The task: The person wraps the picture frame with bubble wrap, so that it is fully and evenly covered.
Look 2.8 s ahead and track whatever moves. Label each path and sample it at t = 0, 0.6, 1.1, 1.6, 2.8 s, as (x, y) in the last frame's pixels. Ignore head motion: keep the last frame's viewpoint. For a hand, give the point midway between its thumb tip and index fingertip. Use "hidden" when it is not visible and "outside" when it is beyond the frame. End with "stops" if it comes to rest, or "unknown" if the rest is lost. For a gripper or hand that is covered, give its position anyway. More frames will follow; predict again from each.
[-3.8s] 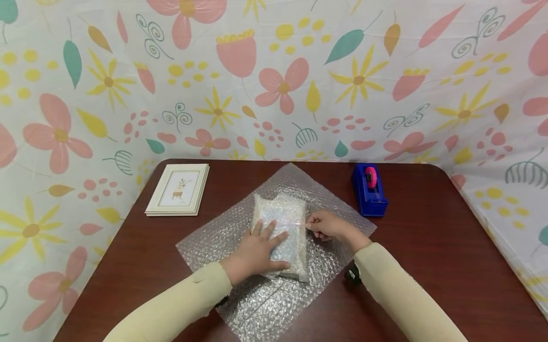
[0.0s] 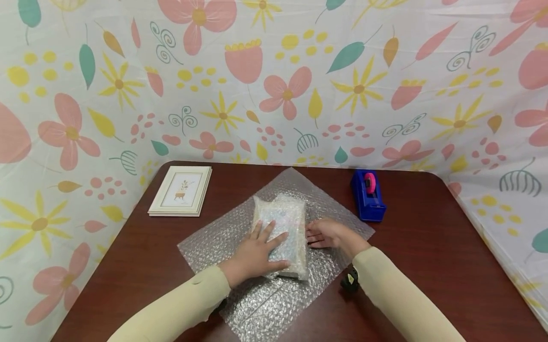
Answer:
bubble-wrapped picture frame: (280, 237) (279, 238) (280, 238) (278, 238) (247, 228)
right hand: (314, 229) (307, 231) (309, 235) (311, 236) (282, 228)

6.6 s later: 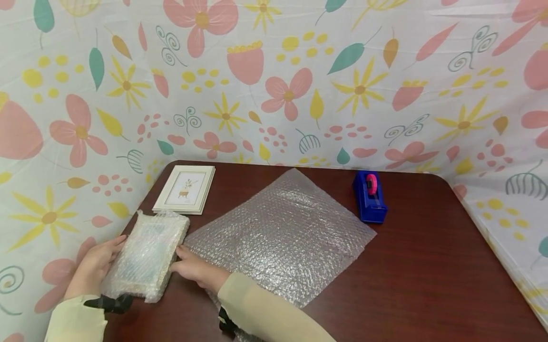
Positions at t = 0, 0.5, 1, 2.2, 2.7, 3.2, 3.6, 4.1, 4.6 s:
bubble-wrapped picture frame: (148, 256) (148, 257) (142, 242) stops
white picture frame with deer print: (185, 189) (185, 189) (185, 189) (185, 189) (185, 189) (185, 189) (188, 186) (194, 180) (201, 175)
right hand: (179, 257) (180, 257) (203, 218) (220, 198) (223, 198) (223, 199) (223, 196) (228, 194) (242, 191)

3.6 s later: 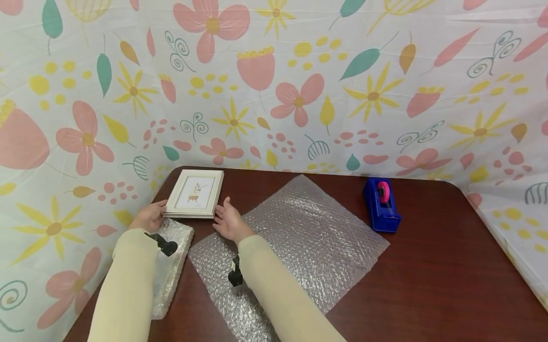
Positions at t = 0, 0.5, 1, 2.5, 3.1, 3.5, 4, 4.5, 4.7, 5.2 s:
white picture frame with deer print: (195, 193) (202, 187) (209, 183) (262, 209) (277, 215) (279, 231) (281, 242) (283, 243) stops
left hand: (174, 203) (179, 195) (186, 197) (238, 226) (254, 230) (256, 243) (257, 253) (262, 258) (263, 258) (265, 262)
right hand: (230, 203) (235, 201) (250, 199) (301, 233) (313, 242) (314, 260) (311, 275) (318, 273) stops

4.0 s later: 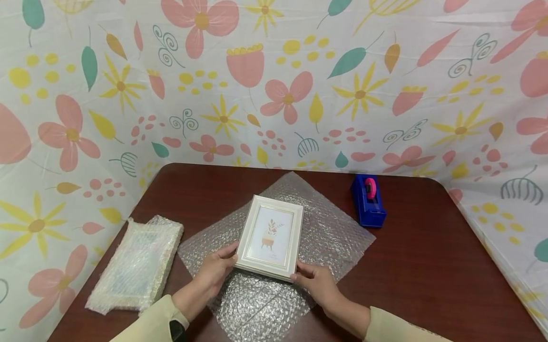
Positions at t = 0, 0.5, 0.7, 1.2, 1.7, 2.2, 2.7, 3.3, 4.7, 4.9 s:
left hand: (247, 249) (252, 253) (253, 254) (255, 258) (255, 258) (255, 258) (254, 259) (256, 259) (268, 319) (273, 314)
right hand: (300, 269) (307, 267) (308, 268) (309, 268) (310, 271) (311, 269) (310, 267) (309, 268) (308, 261) (307, 263)

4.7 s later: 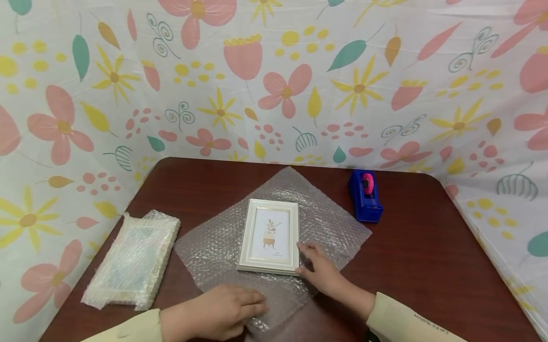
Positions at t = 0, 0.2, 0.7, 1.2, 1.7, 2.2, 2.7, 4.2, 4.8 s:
sheet of bubble wrap: (271, 247) (270, 247) (272, 239) (272, 238) (274, 237) (274, 237) (274, 236) hidden (275, 237)
left hand: (265, 314) (269, 309) (270, 252) (274, 228) (272, 227) (278, 248) (285, 251) unknown

